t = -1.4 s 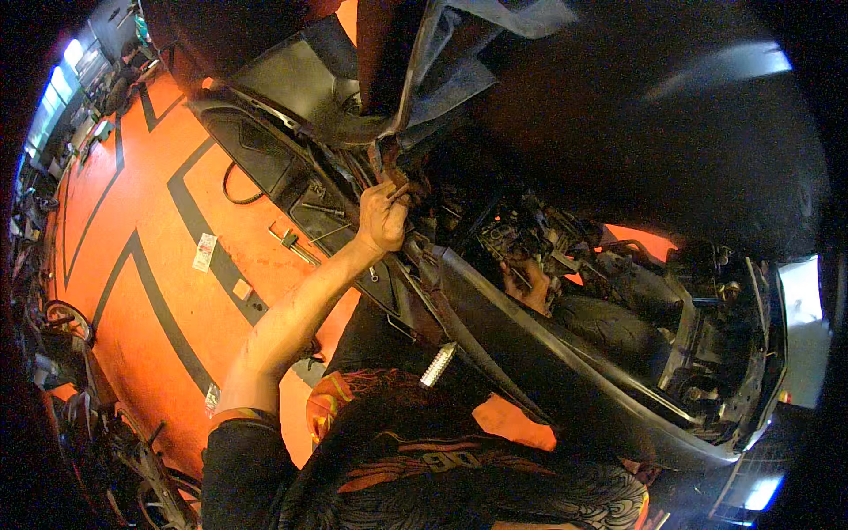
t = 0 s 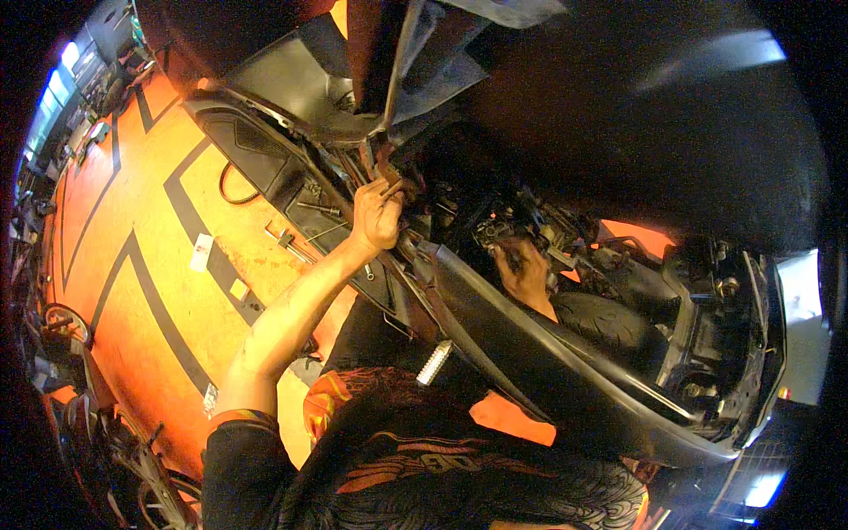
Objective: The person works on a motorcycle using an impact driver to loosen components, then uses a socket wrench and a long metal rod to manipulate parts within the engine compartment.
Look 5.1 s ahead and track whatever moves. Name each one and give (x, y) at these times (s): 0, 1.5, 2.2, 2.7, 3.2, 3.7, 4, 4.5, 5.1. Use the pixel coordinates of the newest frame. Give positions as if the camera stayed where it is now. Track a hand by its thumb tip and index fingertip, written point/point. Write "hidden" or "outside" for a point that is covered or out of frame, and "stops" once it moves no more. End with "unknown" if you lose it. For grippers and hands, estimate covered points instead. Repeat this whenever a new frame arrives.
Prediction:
left hand: (400, 200)/(393, 202) (403, 200)/(393, 202) (401, 199)/(394, 200) (401, 200)/(393, 202) (400, 197)/(393, 197) (401, 198)/(398, 202) (401, 201)/(399, 202) (415, 195)/(413, 189) (415, 191)/(414, 176)
right hand: (500, 251)/(506, 243) (503, 239)/(510, 232) (511, 228)/(516, 217) (496, 222)/(506, 213) (492, 218)/(499, 211) (500, 238)/(501, 230) (507, 247)/(509, 239) (528, 268)/(529, 263) (561, 296)/(561, 294)

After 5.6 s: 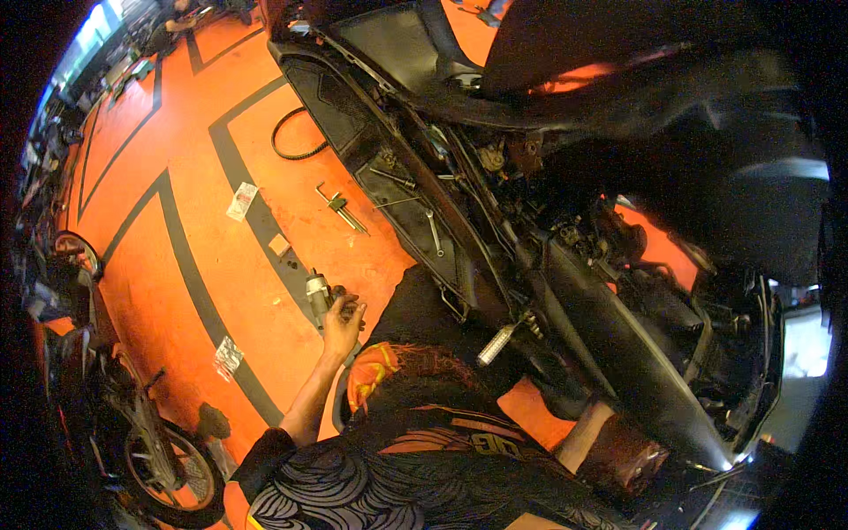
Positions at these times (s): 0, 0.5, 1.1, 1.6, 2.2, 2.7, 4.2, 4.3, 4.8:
thin metal rod: hidden (538, 409) (465, 387) (401, 255) (416, 214) stops
left hand: (365, 304)/(359, 295) (435, 323)/(435, 302) (443, 374)/(451, 368) (378, 255)/(382, 252) (400, 206)/(403, 200) (384, 202)/(384, 195) (404, 221)/(393, 205) stops
right hand: (636, 373)/(632, 369) (544, 412)/(536, 409) (459, 384)/(460, 384) (456, 380)/(465, 370) (548, 391)/(558, 388) (548, 376)/(565, 374) (543, 369)/(564, 370) (540, 370)/(561, 371) (537, 376)/(561, 377)

